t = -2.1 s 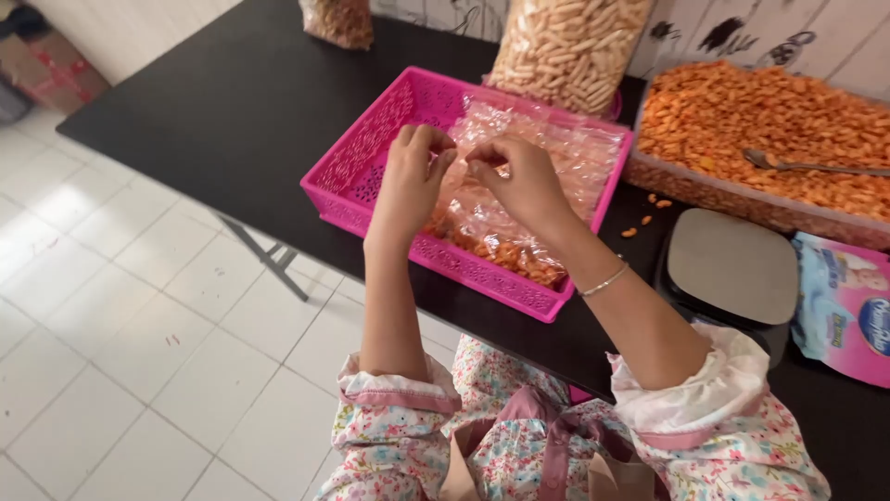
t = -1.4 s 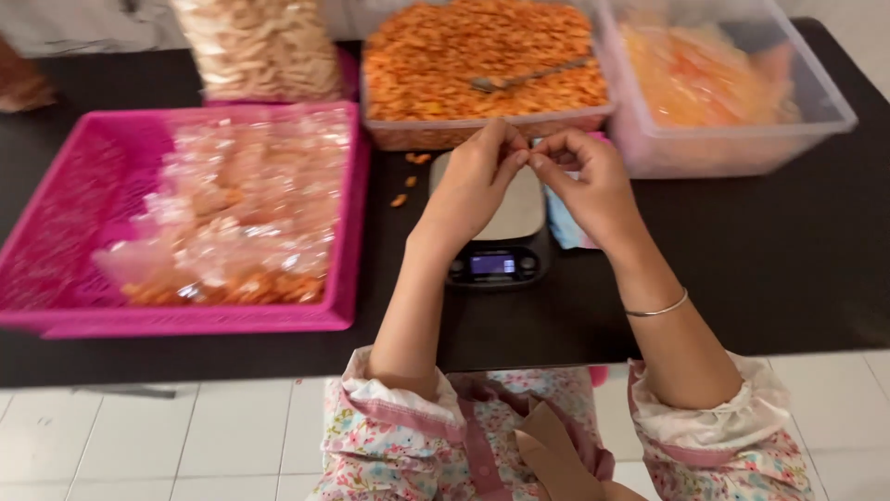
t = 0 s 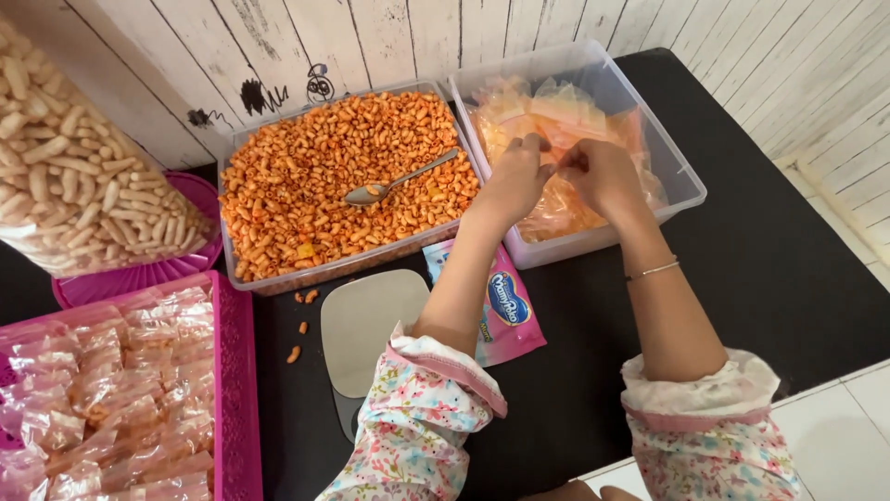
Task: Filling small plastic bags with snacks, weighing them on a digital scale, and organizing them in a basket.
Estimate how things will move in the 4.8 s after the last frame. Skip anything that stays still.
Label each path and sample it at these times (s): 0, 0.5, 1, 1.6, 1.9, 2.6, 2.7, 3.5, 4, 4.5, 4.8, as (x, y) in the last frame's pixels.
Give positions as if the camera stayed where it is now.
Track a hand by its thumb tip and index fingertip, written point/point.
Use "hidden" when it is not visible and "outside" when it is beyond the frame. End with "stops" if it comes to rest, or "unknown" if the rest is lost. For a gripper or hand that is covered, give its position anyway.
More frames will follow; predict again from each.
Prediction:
small clear zip bag: hidden (565, 156) (565, 160) (577, 159) (601, 146) (588, 151) (584, 150) (501, 139) (348, 157) (323, 160) (321, 166)
left hand: (552, 172)/(547, 151) (549, 174)/(543, 156) (543, 176)/(553, 149) (552, 184)/(569, 166) (553, 188)/(554, 182) (575, 174)/(552, 147) (567, 163)/(554, 159) (470, 149)/(467, 151) (310, 178)/(313, 191) (287, 182)/(289, 195) (283, 176)/(291, 181)
right hand: (563, 172)/(564, 165) (586, 143)/(588, 135) (580, 146)/(583, 138) (586, 145)/(588, 137) (630, 123)/(630, 120) (613, 146)/(600, 127) (605, 150)/(593, 123) (532, 136)/(520, 112) (379, 123)/(382, 115) (354, 136)/(356, 130) (347, 145)/(358, 134)

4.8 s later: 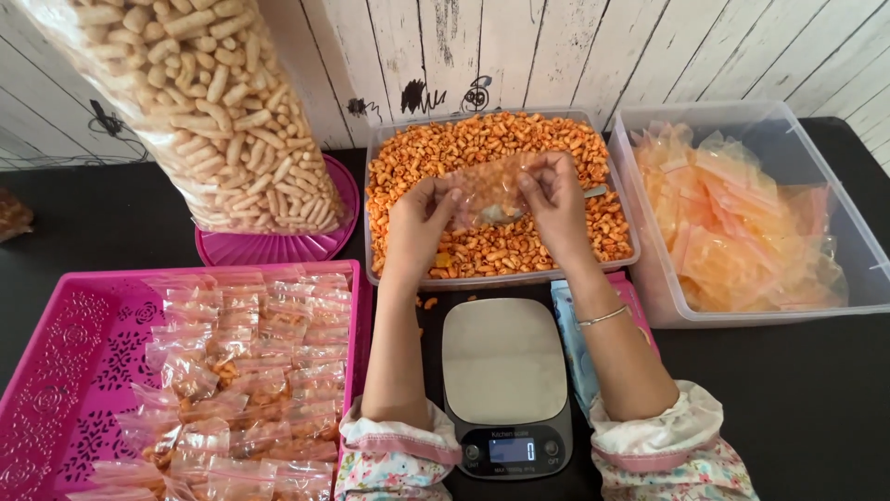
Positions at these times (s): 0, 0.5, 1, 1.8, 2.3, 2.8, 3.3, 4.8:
small clear zip bag: (492, 189) (499, 198) (479, 211) (479, 212) (476, 208) (477, 210) (489, 217) (490, 229)
left hand: (457, 193)/(460, 198) (470, 204)/(472, 206) (477, 203)/(471, 201) (470, 205)/(467, 185) (497, 241)/(475, 170) (459, 214)/(465, 173) (496, 247)/(489, 185) (507, 266)/(501, 192)
right hand: (521, 173)/(535, 165) (534, 167)/(546, 165) (469, 215)/(472, 186) (500, 207)/(481, 207) (489, 216)/(484, 211) (488, 225)/(489, 206) (505, 211)/(491, 203) (494, 229)/(492, 225)

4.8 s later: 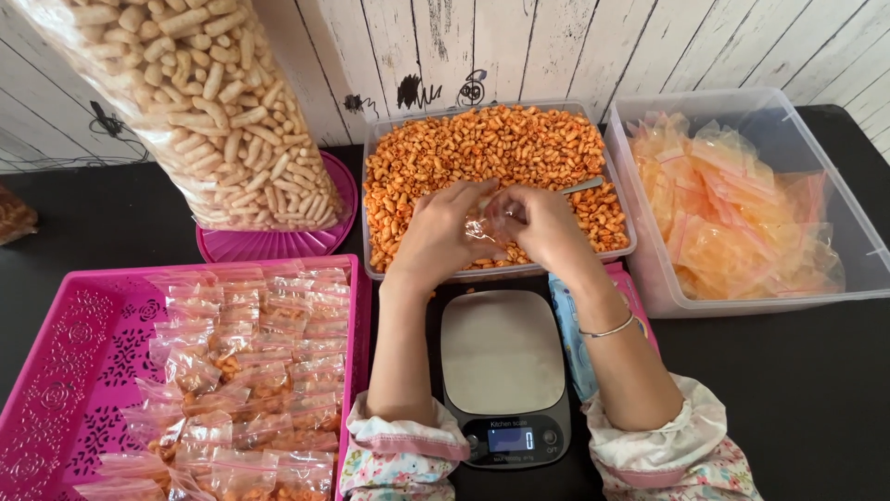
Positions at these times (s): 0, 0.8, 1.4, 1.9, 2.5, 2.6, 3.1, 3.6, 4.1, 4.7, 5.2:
small clear zip bag: (485, 223) (468, 191) (468, 189) (466, 187) (468, 185) (469, 185) (473, 192) (469, 193) (458, 187) stops
metal spoon: (565, 191) (542, 197) (541, 197) (571, 166) (560, 179) (564, 174) (565, 161) (505, 174) (499, 174) (540, 178) (530, 185)
left hand: (503, 260)/(496, 186) (492, 210)/(463, 162) (495, 209)/(461, 163) (489, 207)/(458, 159) (485, 205)/(459, 155) (487, 208)/(461, 157) (492, 213)/(468, 164) (491, 206)/(464, 162) (482, 191)/(451, 157) (465, 187)/(438, 155) (467, 189)/(437, 153)
right hand: (490, 223)/(488, 219) (587, 195)/(580, 193) (568, 205)/(573, 201) (600, 147)/(595, 144) (597, 159)/(597, 152) (610, 152)/(612, 145) (615, 139)/(616, 132) (532, 159)/(529, 152) (533, 173)/(523, 168) (572, 163)/(567, 158) (568, 170)/(568, 163)

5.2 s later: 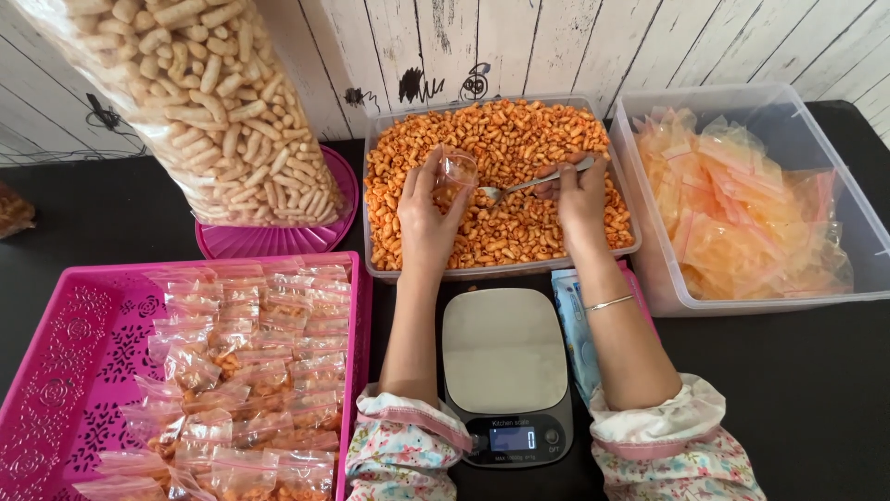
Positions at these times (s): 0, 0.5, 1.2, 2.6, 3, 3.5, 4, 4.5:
small clear zip bag: (455, 180) (460, 180) (467, 185) (476, 202) (475, 203) (493, 200) (496, 198) (495, 217)
metal spoon: (531, 182) (572, 151) (525, 161) (541, 227) stops
left hand: (468, 187)/(437, 149) (474, 190)/(443, 152) (480, 196)/(448, 154) (455, 168)/(457, 170) (466, 170)/(467, 169) (501, 240)/(482, 189) (513, 243)/(491, 192) (496, 213)/(486, 205)
right hand: (571, 167)/(570, 160) (628, 140)/(634, 133) (564, 147)/(567, 139) (493, 185)/(494, 170) (493, 189)/(485, 181) (511, 173)/(502, 168) (496, 198)/(498, 182) (496, 206)/(497, 195)

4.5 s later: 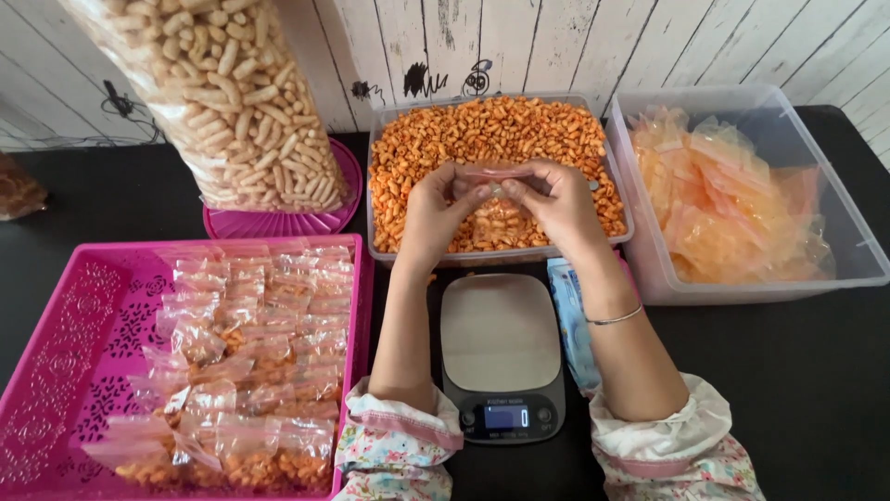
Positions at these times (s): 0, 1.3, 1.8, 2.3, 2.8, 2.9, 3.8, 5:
small clear zip bag: (494, 195) (497, 330) (496, 334) (498, 344) (498, 344) (498, 344) (497, 346) (474, 357)
left hand: (495, 193)/(485, 185) (476, 303)/(474, 292) (477, 319)/(469, 295) (453, 314)/(439, 307) (447, 314)/(434, 307) (445, 314)/(434, 307) (486, 329)/(466, 304) (447, 341)/(446, 332)
right hand: (495, 186)/(496, 175) (518, 297)/(514, 287) (521, 305)/(520, 290) (551, 292)/(557, 276) (553, 291)/(553, 277) (552, 291)/(551, 278) (520, 296)/(523, 294) (513, 322)/(515, 304)

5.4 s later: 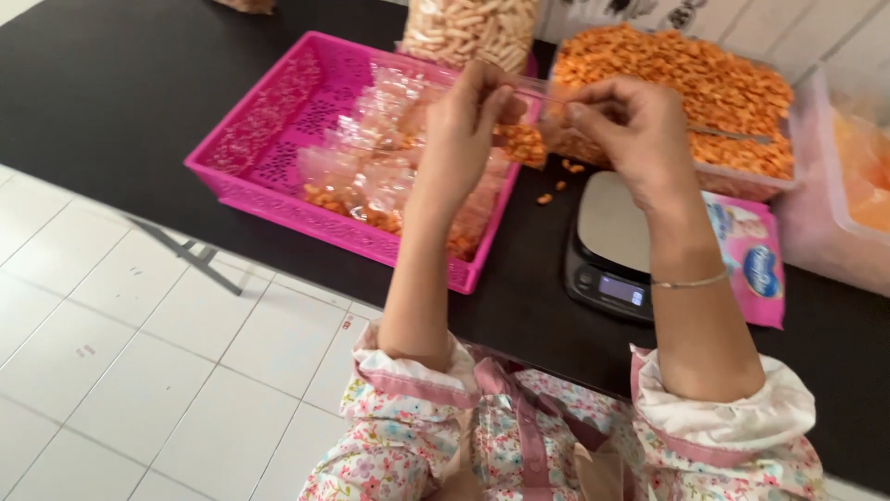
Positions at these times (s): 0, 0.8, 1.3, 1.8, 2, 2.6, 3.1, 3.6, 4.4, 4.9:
small clear zip bag: (526, 128) (340, 27) (340, 57) (360, 70) (364, 70) (362, 71) (360, 67) (358, 63) (375, 44) hidden
left hand: (504, 91)/(505, 95) (315, 2)/(324, 14) (320, 39)/(322, 44) (346, 47)/(347, 53) (350, 50)/(350, 54) (355, 59)/(351, 55) (350, 52)/(342, 39) (347, 50)/(342, 27) outside (843, 109)/(864, 97)
right hand: (565, 110)/(570, 108) (372, 33)/(372, 27) (366, 65)/(364, 56) (388, 76)/(393, 77) (393, 76)/(400, 76) (382, 72)/(391, 64) (382, 71)/(390, 59) (377, 63)/(387, 58) outside (870, 95)/(863, 105)

